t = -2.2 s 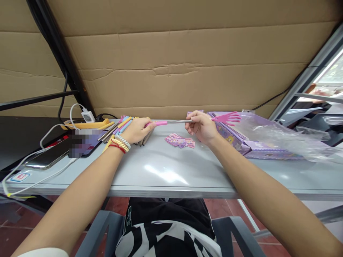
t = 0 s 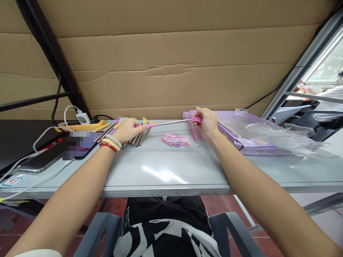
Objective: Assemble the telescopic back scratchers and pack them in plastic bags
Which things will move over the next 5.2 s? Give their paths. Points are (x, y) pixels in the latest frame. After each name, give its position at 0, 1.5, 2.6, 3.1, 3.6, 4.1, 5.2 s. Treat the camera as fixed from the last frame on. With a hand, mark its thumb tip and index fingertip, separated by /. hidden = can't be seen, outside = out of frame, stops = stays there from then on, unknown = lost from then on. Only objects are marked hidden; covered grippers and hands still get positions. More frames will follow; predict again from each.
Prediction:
pink handle grip: (144, 126) (135, 124) (151, 131) (145, 131) (147, 129) (147, 125) (149, 125)
telescopic rod with pink claw: (180, 121) (167, 126) (167, 135) (164, 134) (169, 133) (171, 126) (172, 126)
left hand: (150, 126)/(133, 131) (133, 117)/(124, 128) (144, 122)/(138, 131) (142, 122)/(136, 135) (145, 121)/(138, 132) (139, 119)/(134, 127) (141, 118)/(134, 127)
right hand: (195, 107)/(199, 114) (177, 130)/(180, 129) (170, 138)/(172, 142) (168, 138)/(167, 142) (173, 136)/(171, 136) (174, 126)/(173, 129) (173, 126)/(172, 129)

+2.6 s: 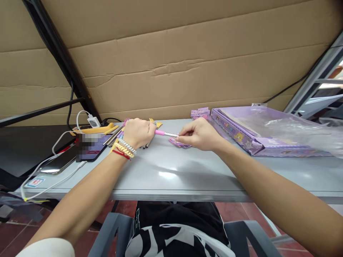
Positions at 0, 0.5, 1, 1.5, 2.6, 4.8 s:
pink handle grip: (158, 132) (152, 132) (154, 130) (154, 126) (156, 126) (156, 132)
telescopic rod with pink claw: (175, 136) (172, 135) (176, 133) (179, 126) (180, 126) (177, 130)
left hand: (151, 123)/(145, 132) (149, 123)/(143, 136) (151, 122)/(145, 133) (146, 120)/(141, 128) (147, 119)/(141, 128) (161, 132)/(155, 136)
right hand: (178, 139)/(180, 144) (176, 139)/(175, 143) (181, 136)/(179, 136) (182, 127)/(181, 130) (181, 127)/(180, 130) unknown

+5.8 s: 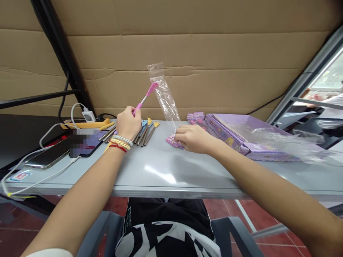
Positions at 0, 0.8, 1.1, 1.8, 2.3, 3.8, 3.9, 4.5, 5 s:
pink handle grip: (136, 110) (142, 118) (174, 130) (200, 129) (194, 135) (192, 134) (192, 134) (191, 134) (189, 136)
telescopic rod with pink claw: (150, 91) (160, 111) (199, 120) (189, 110) (180, 119) (175, 127) (175, 127) (174, 125) (170, 124)
clear plastic bag: (166, 99) (172, 126) (172, 127) (172, 127) (172, 127) (149, 115) (151, 115) (160, 118) (164, 118)
left hand: (138, 109)/(137, 113) (148, 118)/(141, 123) (176, 130)/(171, 135) (168, 137)/(167, 132) (168, 138)/(166, 131) (152, 108)/(148, 101) (152, 108)/(148, 101) (161, 116)/(156, 107) (167, 123)/(160, 104)
right hand: (184, 138)/(180, 143) (181, 138)/(180, 136) (180, 133)/(174, 135) (188, 124)/(198, 127) (191, 137)/(192, 135) (185, 133)/(189, 139) (185, 134)/(188, 139) (184, 133)/(190, 139) (183, 137)/(192, 141)

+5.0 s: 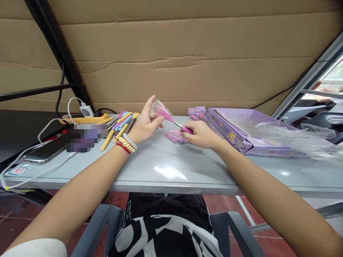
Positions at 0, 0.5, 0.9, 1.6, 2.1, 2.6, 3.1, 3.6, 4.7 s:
pink handle grip: (188, 131) (184, 132) (184, 131) (187, 136) (188, 138) (189, 137) (183, 132) (177, 132) (174, 134)
telescopic rod with pink claw: (169, 118) (164, 116) (168, 112) (167, 115) (167, 115) (168, 115) (163, 116) (154, 114) (156, 121)
clear plastic bag: (160, 110) (161, 109) (161, 104) (156, 106) (153, 107) (152, 106) (152, 109) (144, 107) (157, 123)
left hand: (165, 117)/(158, 97) (164, 119)/(154, 93) (160, 116)/(149, 97) (168, 115)/(165, 123) (165, 114)/(164, 121) (161, 117)/(160, 121) (161, 124)/(156, 127) (166, 131)/(162, 134) (166, 138)/(160, 141)
right hand: (182, 132)/(191, 136) (178, 138)/(185, 140) (177, 133)/(185, 138) (175, 136)/(185, 142) (174, 137)/(185, 143) (175, 137)/(185, 143) (175, 137)/(175, 131) (182, 145)/(173, 121) (178, 144)/(181, 132)

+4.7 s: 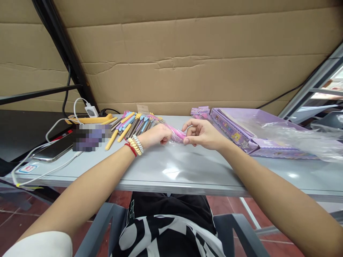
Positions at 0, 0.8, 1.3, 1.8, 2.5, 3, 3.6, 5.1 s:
pink handle grip: (177, 134) (175, 137) (175, 137) (174, 134) (175, 126) (171, 131) (169, 130) (167, 129)
telescopic rod with pink claw: (160, 121) (169, 123) (167, 124) (164, 124) (156, 109) (158, 108) (158, 108) (161, 105)
clear plastic bag: (162, 124) (171, 128) (170, 129) (170, 132) (162, 118) (161, 117) (161, 116) (163, 114)
left hand: (169, 138)/(163, 141) (168, 137)/(164, 139) (168, 141)/(165, 142) (171, 140)/(166, 140) (167, 114)/(166, 119) (171, 117)/(169, 122) (171, 116)/(169, 123) (175, 121)/(170, 118)
right hand: (182, 144)/(185, 132) (178, 147)/(177, 139) (178, 144)/(176, 136) (175, 139)/(169, 132) (180, 134)/(170, 123) (179, 143)/(170, 133) (179, 143)/(172, 135) (176, 147)/(172, 134)

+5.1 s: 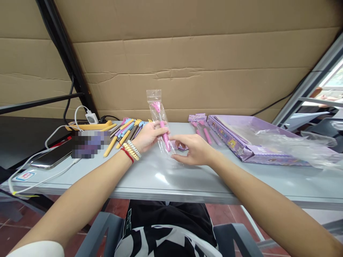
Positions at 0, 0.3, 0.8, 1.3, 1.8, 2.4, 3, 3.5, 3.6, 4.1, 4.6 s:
telescopic rod with pink claw: (159, 113) (152, 109) (155, 110) (153, 109) (152, 108) (151, 107) (154, 105) (155, 105) (155, 104) (155, 104) (150, 104)
clear plastic bag: (161, 122) (155, 119) (157, 119) (156, 117) (157, 121) (155, 118) (158, 114) (158, 113) (158, 113) (159, 114) (155, 115)
left hand: (172, 128)/(167, 125) (165, 125)/(161, 121) (169, 128)/(165, 123) (168, 126)/(163, 121) (167, 124)/(163, 118) (167, 123)/(162, 117) (171, 127)/(165, 122) (173, 126)/(167, 120) (172, 126)/(167, 119) (171, 125)/(167, 120) (168, 121)/(162, 120)
right hand: (173, 154)/(169, 141) (175, 167)/(171, 148) (172, 152)/(172, 155) (173, 158)/(169, 152) (171, 155)/(166, 154) (170, 155)/(168, 156) (168, 150)/(173, 151) (168, 148)/(175, 144) (168, 148)/(175, 139) (168, 149)/(172, 152) (170, 155)/(171, 133)

